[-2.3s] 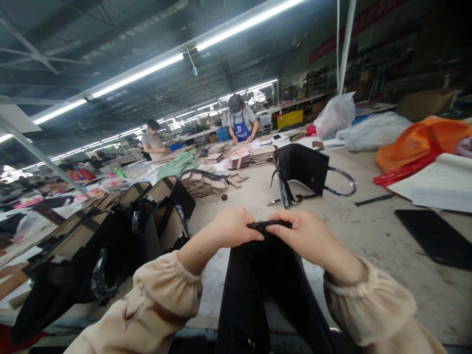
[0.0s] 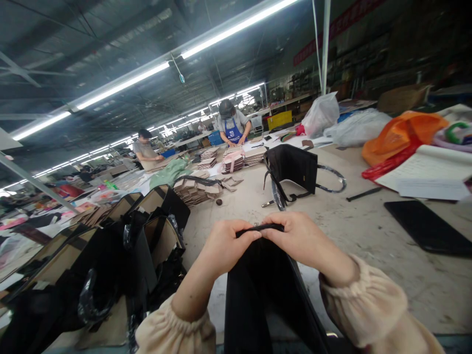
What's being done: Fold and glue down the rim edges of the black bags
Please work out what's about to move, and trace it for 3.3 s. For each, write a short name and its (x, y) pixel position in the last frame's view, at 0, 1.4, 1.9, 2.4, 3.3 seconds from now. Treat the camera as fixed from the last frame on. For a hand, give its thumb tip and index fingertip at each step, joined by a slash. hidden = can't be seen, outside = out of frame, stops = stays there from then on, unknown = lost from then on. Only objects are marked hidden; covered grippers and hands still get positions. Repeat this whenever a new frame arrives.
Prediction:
left hand: (258, 234)/(259, 240) (257, 232)/(254, 244) (255, 240)/(257, 241) (257, 231)/(256, 236) (254, 246)/(257, 241)

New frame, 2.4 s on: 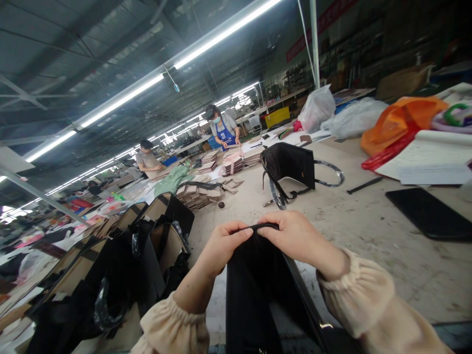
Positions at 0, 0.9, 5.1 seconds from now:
black handbag shell with tan lining: (265, 281) (266, 289) (316, 288)
left hand: (254, 231)/(254, 236) (252, 246)/(255, 241) (244, 313)/(232, 278)
right hand: (262, 228)/(256, 231) (265, 229)/(260, 230) (328, 222)/(322, 240)

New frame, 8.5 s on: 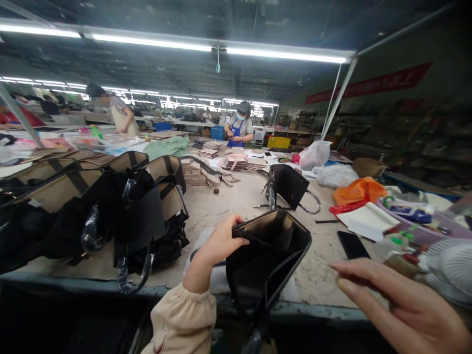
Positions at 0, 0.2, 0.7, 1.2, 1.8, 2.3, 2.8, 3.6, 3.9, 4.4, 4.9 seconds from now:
black handbag shell with tan lining: (265, 262) (261, 265) (260, 267) (258, 267) (257, 267) (255, 266) (255, 265) (262, 262) stops
left hand: (245, 242)/(243, 227) (244, 243)/(243, 229) (242, 240)/(241, 229) (244, 243)/(246, 230) (241, 237)/(248, 228) (241, 238)/(250, 227) (244, 236)/(252, 228) (241, 231)/(245, 228) (241, 231)/(245, 230) (241, 232)/(245, 232) (245, 230)/(247, 231)
right hand: (342, 287)/(333, 268) (269, 248)/(264, 230) (251, 243)/(234, 227) (247, 234)/(248, 238) (247, 235)/(240, 231) (243, 230)/(246, 233) (244, 228)/(248, 234) (256, 226)/(261, 232) (256, 223)/(262, 229) stops

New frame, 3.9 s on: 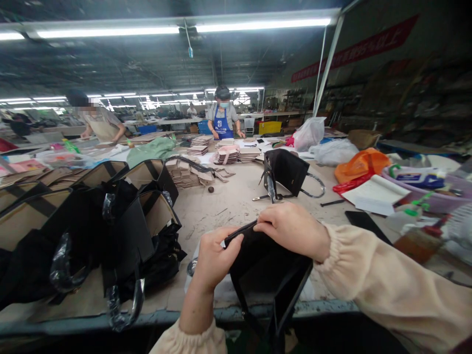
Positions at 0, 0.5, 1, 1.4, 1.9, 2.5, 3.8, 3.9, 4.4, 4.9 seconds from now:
black handbag shell with tan lining: (269, 272) (268, 272) (266, 271) (267, 274) (265, 275) (266, 276) (271, 271) (272, 271) (273, 272) (278, 261)
left hand: (240, 237)/(244, 235) (240, 237)/(245, 236) (244, 235)/(248, 235) (244, 234)/(248, 235) (242, 236)/(248, 237) (242, 236)/(246, 238) (245, 234)/(246, 238) (245, 234)/(247, 237) (252, 232)/(256, 229) (253, 230)/(254, 234)
right hand: (257, 224)/(265, 229) (256, 223)/(266, 227) (255, 222)/(268, 228) (251, 229)/(249, 231) (249, 228)/(251, 233) (253, 235)/(242, 236) (264, 220)/(270, 222) (264, 219)/(270, 222) (264, 219)/(272, 222) (276, 218)/(280, 223)

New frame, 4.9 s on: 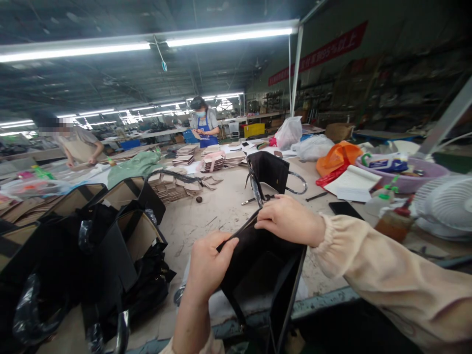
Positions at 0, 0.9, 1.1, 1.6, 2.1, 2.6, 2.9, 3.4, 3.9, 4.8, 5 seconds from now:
black handbag shell with tan lining: (263, 267) (262, 268) (262, 268) (262, 268) (262, 283) (261, 303) (263, 298) (261, 296) (261, 295) (263, 292) (265, 291)
left hand: (235, 239)/(237, 243) (236, 239)/(237, 246) (236, 239)/(238, 246) (237, 240)/(239, 249) (229, 248)/(231, 254) (235, 241)/(235, 249) (236, 238)/(232, 248) (239, 240)/(235, 249) (238, 242)/(235, 250) (244, 229)/(242, 238) (246, 229)/(242, 238)
right hand: (257, 224)/(263, 227) (254, 220)/(263, 221) (254, 219)/(262, 221) (254, 219)/(260, 215) (251, 228)/(257, 228) (243, 235)/(248, 235) (257, 238)/(252, 226) (256, 229)/(257, 228) (256, 229)/(259, 230) (266, 224)/(266, 218) (265, 235)/(266, 225)

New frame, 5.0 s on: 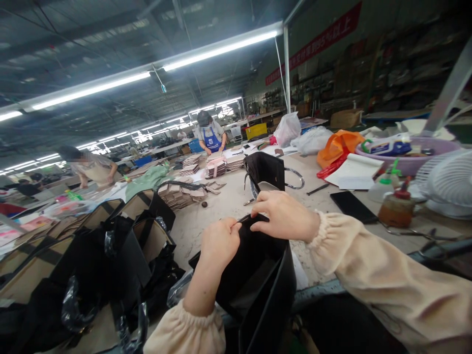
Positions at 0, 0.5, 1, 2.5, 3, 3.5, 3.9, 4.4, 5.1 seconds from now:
black handbag shell with tan lining: (255, 277) (254, 275) (254, 274) (255, 267) (251, 249) (235, 248) (241, 244) (252, 256) (251, 257)
left hand: (238, 224)/(236, 233) (237, 226)/(237, 235) (238, 226)/(237, 239) (229, 220)/(230, 234) unknown
right hand: (252, 228)/(255, 219) (252, 217)/(257, 221) (252, 217)/(257, 220) (293, 308)/(281, 275) (280, 235)/(275, 213) (266, 230)/(264, 214) (274, 222)/(271, 223) (279, 221)/(280, 226) (271, 226)/(265, 222)

